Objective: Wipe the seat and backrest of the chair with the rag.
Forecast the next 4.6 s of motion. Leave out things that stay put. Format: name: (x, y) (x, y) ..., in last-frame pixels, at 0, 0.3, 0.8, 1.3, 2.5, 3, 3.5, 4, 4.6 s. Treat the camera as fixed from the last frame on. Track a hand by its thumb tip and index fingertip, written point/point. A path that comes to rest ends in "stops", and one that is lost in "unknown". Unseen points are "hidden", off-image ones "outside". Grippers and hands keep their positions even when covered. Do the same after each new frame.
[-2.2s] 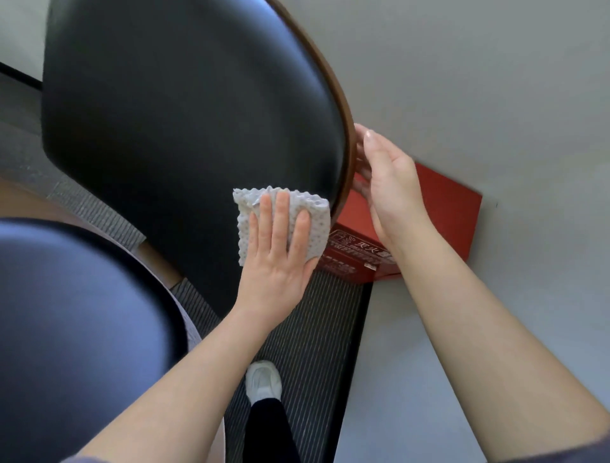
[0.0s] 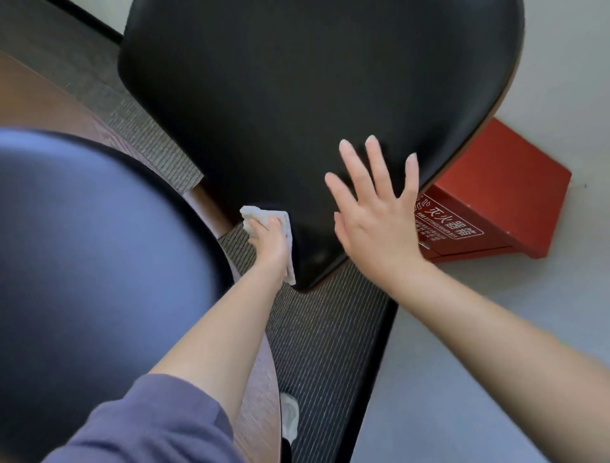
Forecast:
light gray rag: (271, 237) (274, 232) (256, 161) (219, 201) (147, 43) outside outside (432, 66) outside
left hand: (271, 214)/(256, 220) (279, 212)/(252, 222) (277, 155)/(241, 146) (208, 195)/(219, 191) (160, 23)/(124, 27) outside outside (434, 121)/(463, 55) outside
right hand: (346, 209)/(337, 176) (335, 211)/(322, 162) (308, 139)/(286, 87) (266, 153)/(244, 113) (265, 84)/(245, 32) outside outside outside outside

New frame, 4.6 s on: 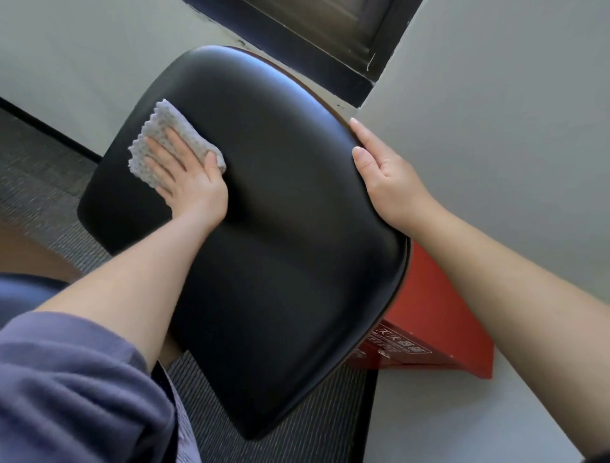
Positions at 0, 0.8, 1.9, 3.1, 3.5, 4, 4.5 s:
light gray rag: (172, 150) (328, 292) (240, 254) (140, 216) (244, 299) (243, 317) (131, 235)
left hand: (208, 153)/(164, 134) (335, 337)/(353, 288) (268, 271)/(236, 236) (169, 213)/(132, 203) (267, 323)/(241, 285) (246, 354)/(256, 307) (161, 238)/(122, 223)
right hand: (357, 148)/(351, 118) (352, 151)/(359, 119) (335, 175)/(361, 130) (282, 222)/(284, 170) (282, 224)/(285, 171) (251, 265)/(243, 220) (226, 250)/(215, 209)

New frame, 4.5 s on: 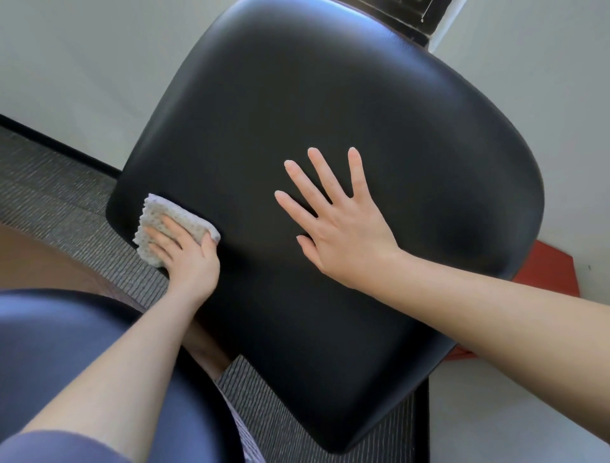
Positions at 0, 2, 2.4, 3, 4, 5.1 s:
light gray rag: (173, 232) (261, 358) (297, 380) (389, 436) outside outside
left hand: (207, 233)/(162, 219) (274, 356)/(242, 352) unknown
right hand: (298, 232)/(281, 185) (286, 287)/(264, 248) (348, 345)/(320, 305) (435, 362)/(405, 315) outside outside

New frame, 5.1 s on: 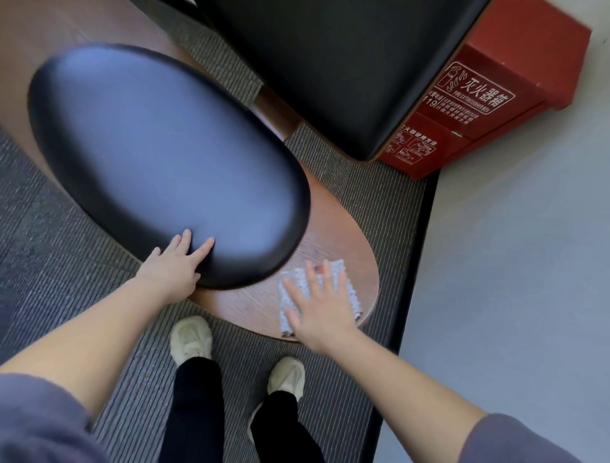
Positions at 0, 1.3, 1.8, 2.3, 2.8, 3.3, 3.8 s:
light gray rag: (319, 298) (175, 215) (265, 231) (143, 153) (157, 73) (283, 156) (156, 73)
left hand: (199, 267)/(211, 233) (117, 218)/(119, 171) (124, 207)/(122, 160) (82, 150)/(71, 74) (95, 142)/(52, 55) (95, 138)/(48, 50) (84, 149)/(64, 68)
right hand: (286, 303)/(286, 272) (144, 224)/(155, 197) (240, 227)/(267, 210) (111, 158)/(122, 133) (136, 69)/(144, 48) (271, 143)/(282, 150) (135, 59)/(151, 46)

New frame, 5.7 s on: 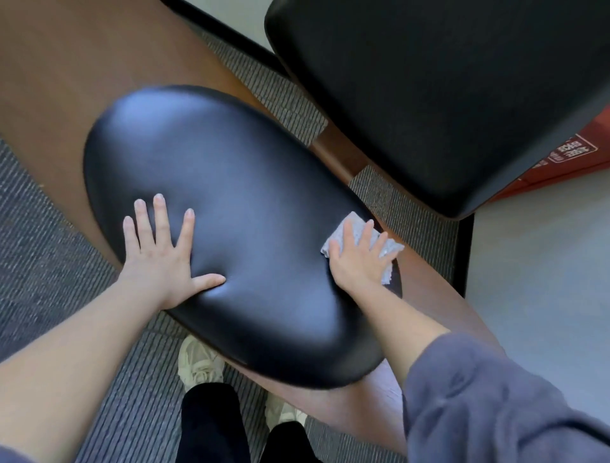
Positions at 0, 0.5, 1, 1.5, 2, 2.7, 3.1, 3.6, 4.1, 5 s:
light gray rag: (362, 248) (311, 269) (272, 196) (208, 261) (349, 314) (239, 109) (108, 5) (89, 25) (52, 137) (326, 360)
left hand: (225, 270)/(182, 205) (231, 268)/(182, 204) (172, 225)/(161, 186) (128, 210)/(101, 156) (183, 261)/(157, 201) (42, 106)/(34, 61) outside outside outside (223, 318)/(245, 270)
right hand: (337, 241)/(351, 220) (281, 279)/(283, 247) (247, 190)/(261, 165) (181, 287)/(172, 245) (318, 323)/(325, 289) (219, 93)/(231, 89) outside (45, 14)/outside (8, 162)/(15, 106) (310, 407)/(307, 349)

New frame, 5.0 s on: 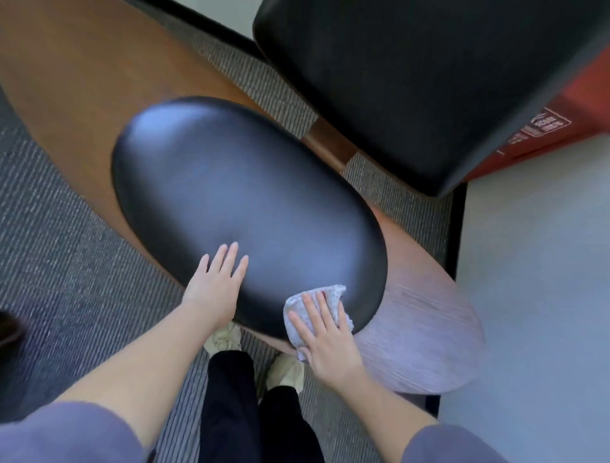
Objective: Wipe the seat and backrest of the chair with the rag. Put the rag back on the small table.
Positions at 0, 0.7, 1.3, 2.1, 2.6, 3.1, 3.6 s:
light gray rag: (317, 318) (434, 309) (392, 328) outside outside outside outside
left hand: (230, 289)/(244, 250) (284, 314)/(279, 273) (292, 342)/(276, 309) outside outside outside outside
right hand: (305, 354)/(301, 310) (399, 308)/(416, 279) (377, 333)/(364, 326) outside outside outside outside

